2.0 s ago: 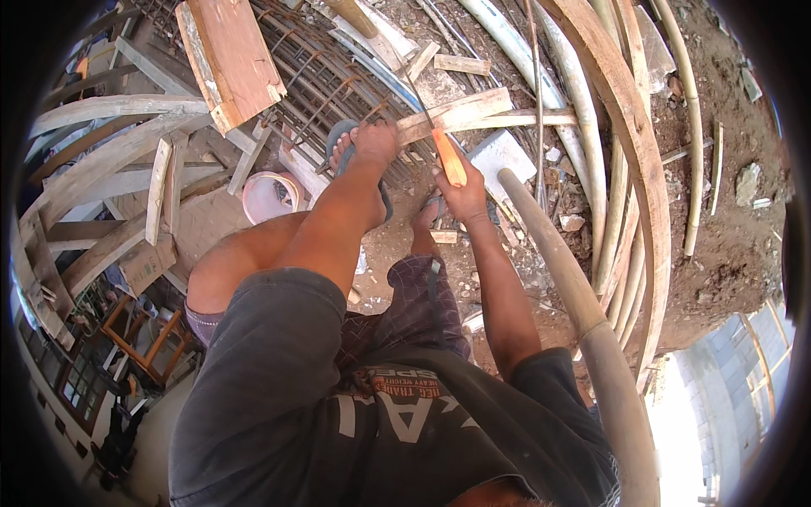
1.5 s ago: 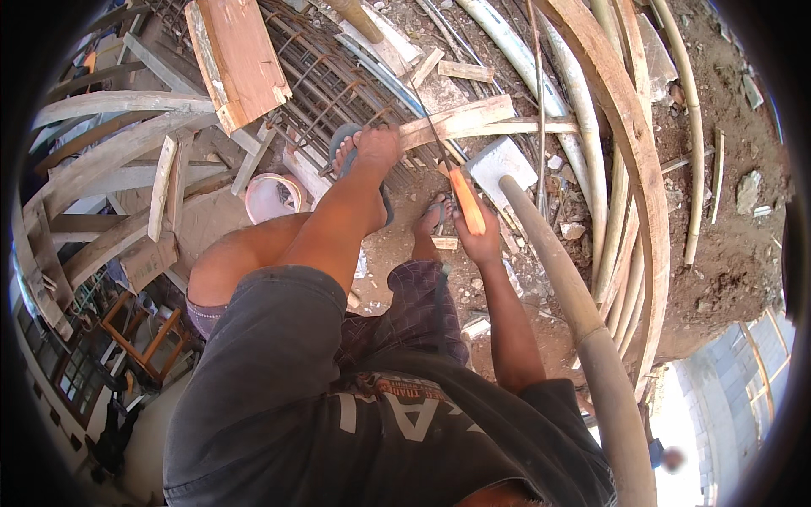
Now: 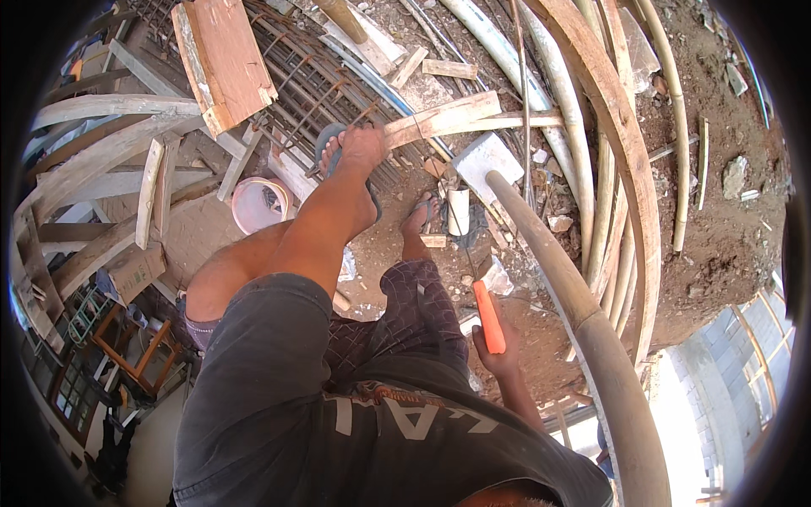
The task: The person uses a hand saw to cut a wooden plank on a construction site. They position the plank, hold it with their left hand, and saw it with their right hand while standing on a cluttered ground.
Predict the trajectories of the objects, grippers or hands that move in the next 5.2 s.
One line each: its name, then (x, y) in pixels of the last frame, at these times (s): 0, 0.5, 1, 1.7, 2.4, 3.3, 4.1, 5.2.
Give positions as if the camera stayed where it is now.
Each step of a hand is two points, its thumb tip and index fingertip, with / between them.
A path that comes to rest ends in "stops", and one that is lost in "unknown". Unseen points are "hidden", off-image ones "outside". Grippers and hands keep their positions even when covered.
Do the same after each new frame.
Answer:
hand saw with orange handle: (478, 279) (472, 197) (503, 247) (477, 279) (466, 287) (462, 284) (472, 272) (476, 276)
long pale wooden plank: (502, 122) (502, 122) (502, 122) (502, 122) (486, 117) (493, 99) (370, 196) (184, 374)
short wooden plank piece: (413, 127) (399, 127) (376, 104) (413, 26) stops
small wooden offcut: (460, 112) (433, 152) stops
left hand: (388, 154)/(374, 133) (385, 151)/(373, 132) (373, 135)/(357, 118) (472, 124)/(464, 101) (453, 129)/(453, 110) (462, 94)/(465, 82) (354, 178)/(346, 144) (200, 238)/(237, 228)
right hand: (475, 326)/(487, 288) (478, 239)/(487, 208) (498, 289)/(512, 263) (467, 316)/(484, 297) (457, 317)/(470, 304) (453, 314)/(464, 303) (468, 306)/(481, 284) (466, 298)/(482, 274)

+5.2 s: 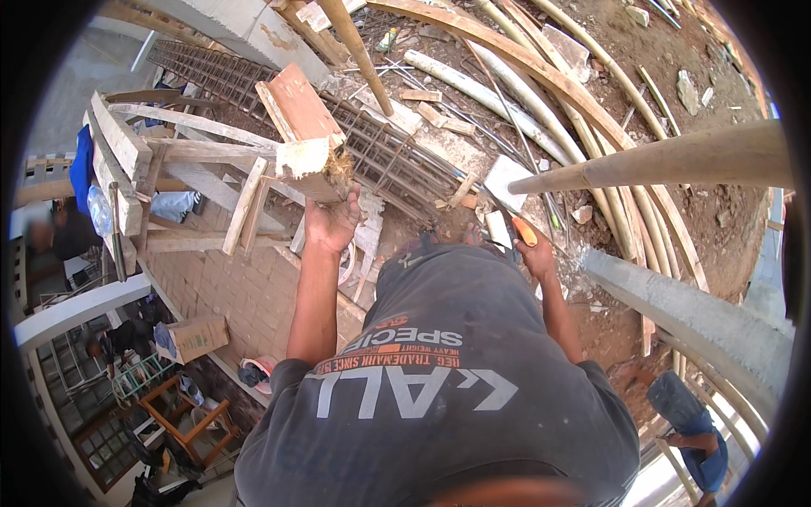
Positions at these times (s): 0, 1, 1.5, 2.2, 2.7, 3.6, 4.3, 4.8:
hand saw with orange handle: (517, 223) (508, 354) (493, 347) (513, 195) (496, 184) (492, 188) (498, 185) (503, 175)
long pale wooden plank: (317, 167) (431, 150) (434, 166) (422, 147) (387, 168) (400, 162) (400, 162) (422, 166)
left hand: (311, 182)/(340, 176) (415, 133)/(425, 138) (408, 144)/(405, 158) (398, 225)/(382, 203) (387, 218)/(384, 208) (380, 278)/(365, 276) (316, 121)/(302, 113) (421, 164)/(414, 158)
right hand: (516, 242)/(522, 223) (495, 354)/(503, 354) (483, 344)/(482, 350) (517, 233)/(530, 203) (510, 217)/(512, 188) (508, 220)/(506, 192) (517, 218)/(514, 188) (519, 210)/(521, 183)

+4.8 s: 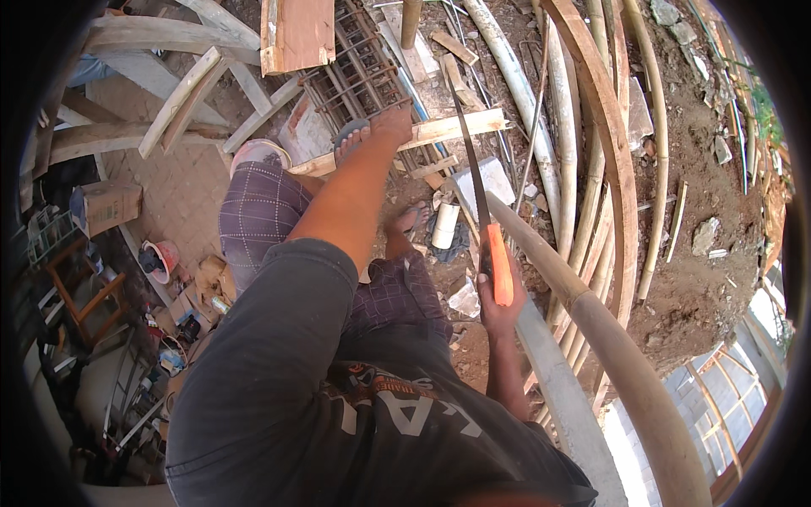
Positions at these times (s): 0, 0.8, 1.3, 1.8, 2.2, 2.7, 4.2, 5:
hand saw with orange handle: (490, 224) (490, 229) (494, 203) (490, 222) (474, 185) (473, 195) (485, 203) (476, 207)
long pale wooden plank: (405, 136) (422, 112) (414, 116) (400, 132) (387, 136) (389, 139) (392, 143) (397, 140)
left hand: (406, 131)/(402, 119) (406, 121)/(406, 100) (418, 115)/(421, 100) (415, 141)/(420, 115) (438, 121)/(428, 122) (440, 121)/(421, 103) (422, 137)/(413, 125) (420, 135)/(414, 124)
right hand: (482, 276)/(504, 246) (480, 277)/(503, 248) (492, 251)/(509, 223) (485, 271)/(503, 242) (469, 230)/(489, 203) (468, 239)/(487, 213) (485, 244)/(497, 213) (472, 249)/(489, 213)

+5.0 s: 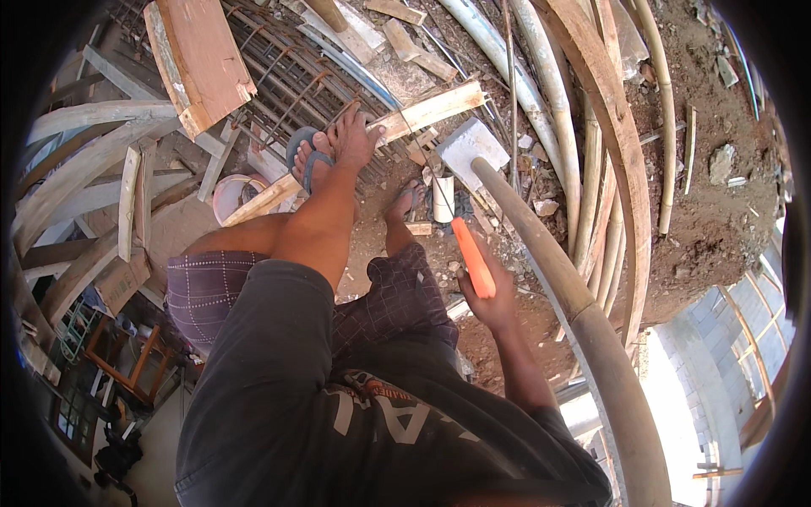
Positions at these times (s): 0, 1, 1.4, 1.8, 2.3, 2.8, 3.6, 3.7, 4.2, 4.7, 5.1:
hand saw with orange handle: (455, 219) (422, 156) (405, 113) (461, 226) (474, 276) (483, 291) (408, 113) (420, 139) (417, 132) (406, 114) (426, 150)
right hand: (459, 267)/(470, 224) (429, 206)/(438, 167) (412, 160)/(423, 122) (467, 274)/(477, 235) (475, 314)/(484, 275) (482, 328)/(494, 286) (414, 155)/(419, 124) (429, 194)/(437, 152) (428, 183)/(436, 146) (421, 164)/(428, 129) (443, 210)/(450, 173)

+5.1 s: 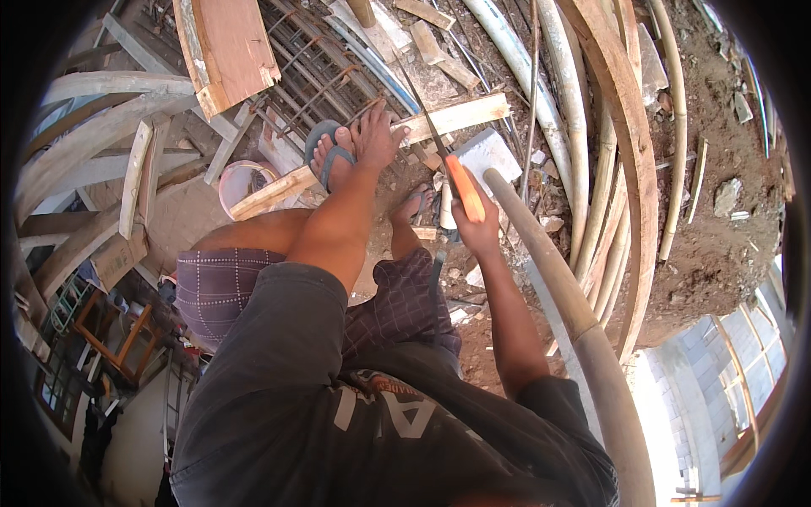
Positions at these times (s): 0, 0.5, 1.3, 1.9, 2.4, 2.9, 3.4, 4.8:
hand saw with orange handle: (449, 157) (460, 195) (455, 199) (474, 248) (450, 141) (489, 228) (500, 249) (471, 219)
long pale wooden plank: (373, 142) (374, 142) (372, 141) (372, 139) (359, 147) (335, 159) (326, 155) (371, 134)
pale wooden offcut: hidden hidden hidden hidden (460, 99) (470, 116) stops
left hand: (405, 130)/(395, 119) (406, 130)/(394, 118) (402, 131)/(393, 118) (405, 134)/(394, 123) (466, 85)/(455, 66) (323, 34)/(319, 15) (307, 182)/(291, 153) (332, 166)/(329, 136)
right hand: (459, 219)/(470, 183) (467, 248)/(477, 209) (457, 257)/(467, 216) (476, 292)/(485, 252) (450, 177)/(460, 148) (486, 270)/(498, 242) (500, 289)/(511, 261) (473, 269)/(488, 235)

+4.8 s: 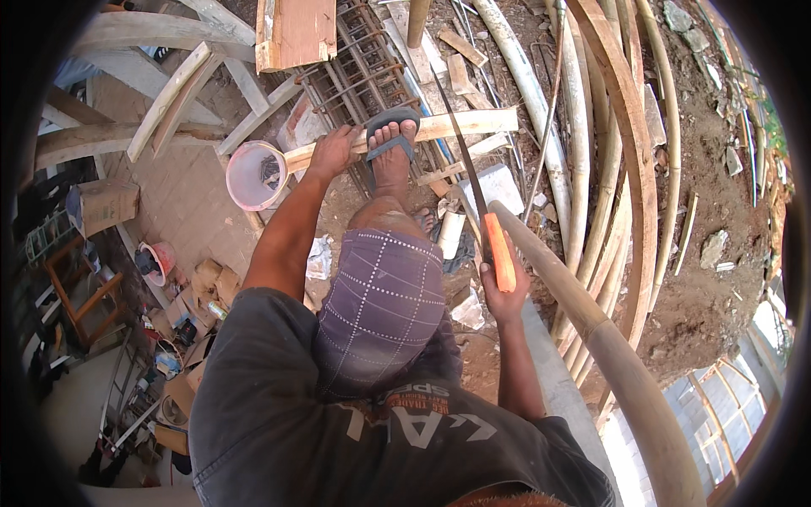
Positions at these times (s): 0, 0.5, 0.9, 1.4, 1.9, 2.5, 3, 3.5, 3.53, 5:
hand saw with orange handle: (488, 214) (485, 202) (507, 242) (492, 196) (475, 156) (504, 223) (495, 199) (487, 174) (504, 210) (464, 126)
left hand: (354, 156)/(360, 127) (358, 154)/(365, 130) (361, 158)/(363, 136) (361, 156)/(367, 136) stops
right hand: (483, 266)/(502, 232) (484, 253)/(501, 220) (506, 292)/(519, 251) (495, 244)/(503, 203) (481, 209)/(487, 171) (509, 268)/(515, 219) (501, 245)/(505, 201) (492, 223)/(500, 184) (506, 257)/(514, 214) (472, 174)/(479, 145)

